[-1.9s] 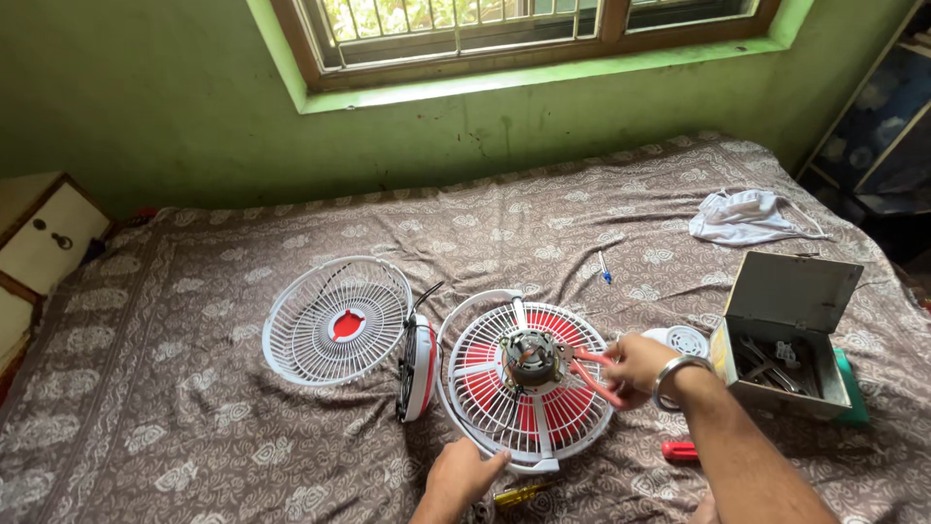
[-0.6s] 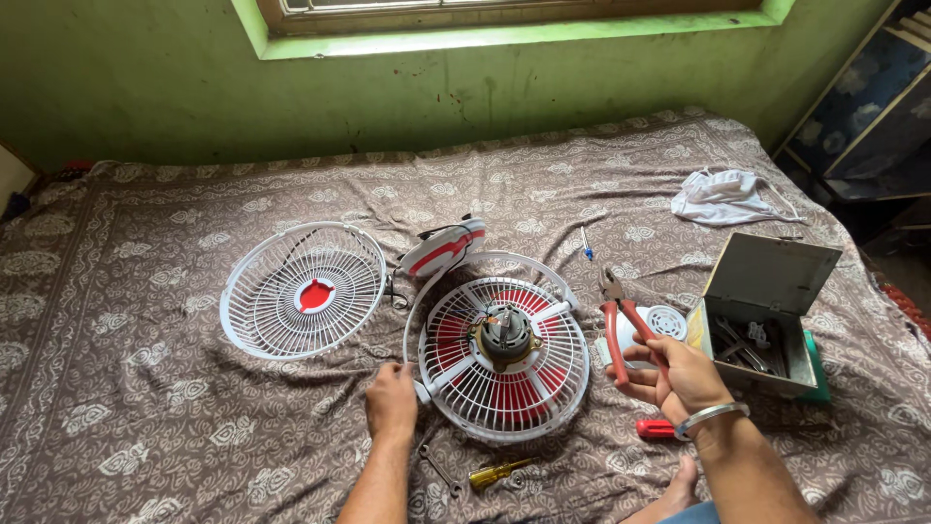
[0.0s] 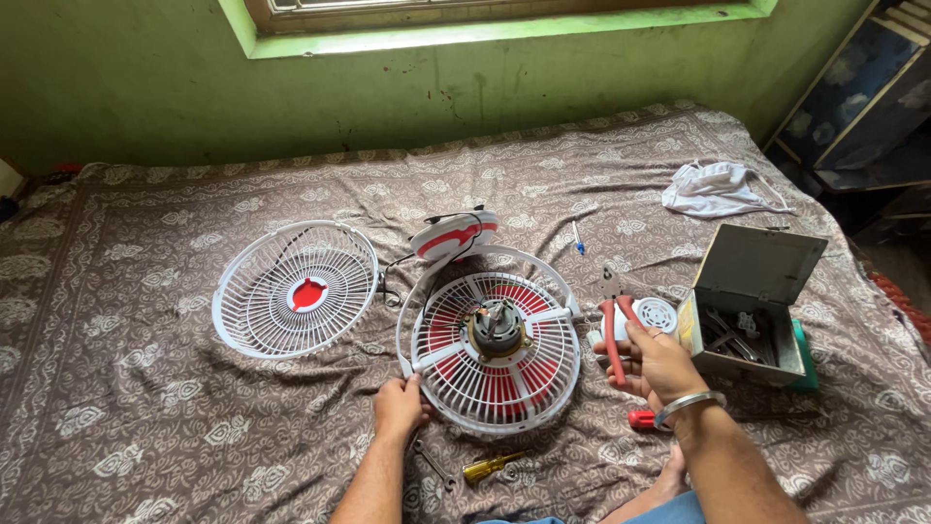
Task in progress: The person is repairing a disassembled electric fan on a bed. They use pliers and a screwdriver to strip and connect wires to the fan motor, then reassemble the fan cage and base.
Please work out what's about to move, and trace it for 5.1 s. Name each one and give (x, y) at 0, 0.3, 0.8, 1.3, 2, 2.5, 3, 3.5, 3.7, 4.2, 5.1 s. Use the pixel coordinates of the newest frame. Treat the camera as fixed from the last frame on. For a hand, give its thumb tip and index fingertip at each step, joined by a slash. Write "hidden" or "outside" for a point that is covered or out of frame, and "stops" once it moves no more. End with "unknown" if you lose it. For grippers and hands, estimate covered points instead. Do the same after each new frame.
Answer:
white and red fan body with motor: (492, 335) (495, 335) (491, 334) (481, 321) (467, 306) (459, 300) (453, 292) (457, 293) (451, 290) (436, 266) (422, 265)
red-handled pliers: (617, 320) (605, 326) (617, 362) (619, 403) (559, 390) (530, 385) (509, 370) (508, 370) (505, 362) (485, 336) (480, 332)
left hand: (416, 376)/(419, 391) (432, 376)/(430, 400) (451, 382)/(470, 407) (419, 363)/(445, 389) (397, 355)/(430, 371) (383, 353)/(416, 360) (375, 345)/(410, 352) (374, 345)/(411, 351) (378, 353)/(420, 357) (386, 323)/(413, 305) (342, 327)/(373, 310)
right hand: (633, 322)/(613, 328) (622, 330)/(611, 341) (631, 358)/(632, 365) (625, 401)/(630, 410) (552, 405)/(556, 395) (531, 400)/(539, 386) (504, 376)/(511, 368) (500, 369)/(505, 362) (497, 365)/(503, 354) (491, 363)/(500, 349) (491, 363)/(496, 349)

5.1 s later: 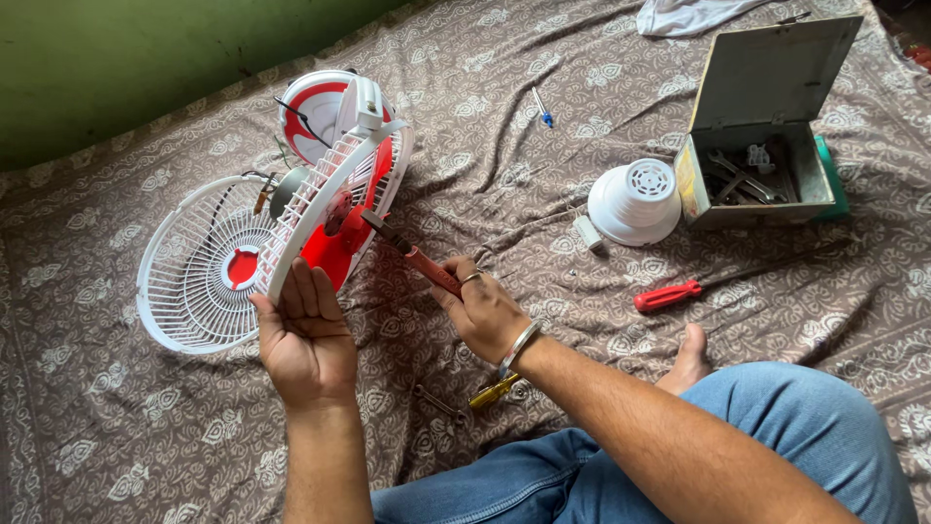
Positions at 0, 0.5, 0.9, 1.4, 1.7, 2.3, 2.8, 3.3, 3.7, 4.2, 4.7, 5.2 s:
white and red fan body with motor: (323, 198) (314, 203) (313, 207) (338, 210) (347, 214) (383, 228) (416, 243) (423, 256) (426, 266) stops
red-handled pliers: (417, 259) (414, 261) (411, 270) (408, 279) (411, 275) (456, 293) (501, 324) (509, 334) (502, 336) (493, 326) stops
left hand: (248, 302)/(277, 271) (223, 312)/(248, 281) (218, 317)/(245, 285) (264, 323)/(289, 290) (278, 323)/(306, 289) (361, 329)/(388, 297) (417, 346)/(435, 333) (430, 361)/(435, 357) (428, 369)/(434, 365) stops
right hand: (439, 292)/(443, 273) (437, 295)/(441, 276) (435, 302)/(441, 284) (429, 305)/(438, 281) (428, 298)/(437, 275) (461, 306)/(468, 288) (494, 326)/(494, 310) (503, 333)/(509, 322) (500, 342)/(507, 327) (507, 350)/(516, 334) (507, 354)/(510, 341) (511, 358)/(523, 348)

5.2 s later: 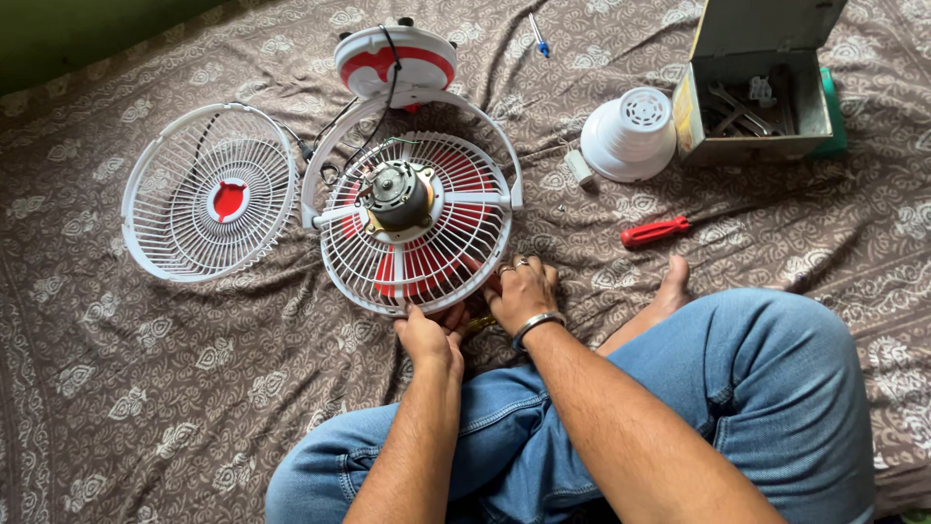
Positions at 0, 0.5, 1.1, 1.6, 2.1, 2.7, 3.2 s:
white and red fan body with motor: (406, 204) (405, 202) (394, 203) (396, 207) (396, 213) (391, 210) (374, 203)
red-handled pliers: (474, 266) (487, 277) (483, 274) (486, 279) (485, 284) (483, 281) (464, 284)
left hand: (409, 306)/(414, 303) (401, 305)/(406, 299) (389, 305)/(397, 298) (391, 310)/(401, 305) (392, 316)/(406, 310) (383, 317)/(395, 310) (353, 307)/(385, 290)
right hand: (489, 293)/(502, 284) (496, 294)/(492, 273) (485, 287)/(483, 276) (490, 292)/(488, 276) (492, 295)/(497, 284) (485, 295)/(487, 284) (456, 300)/(460, 285)

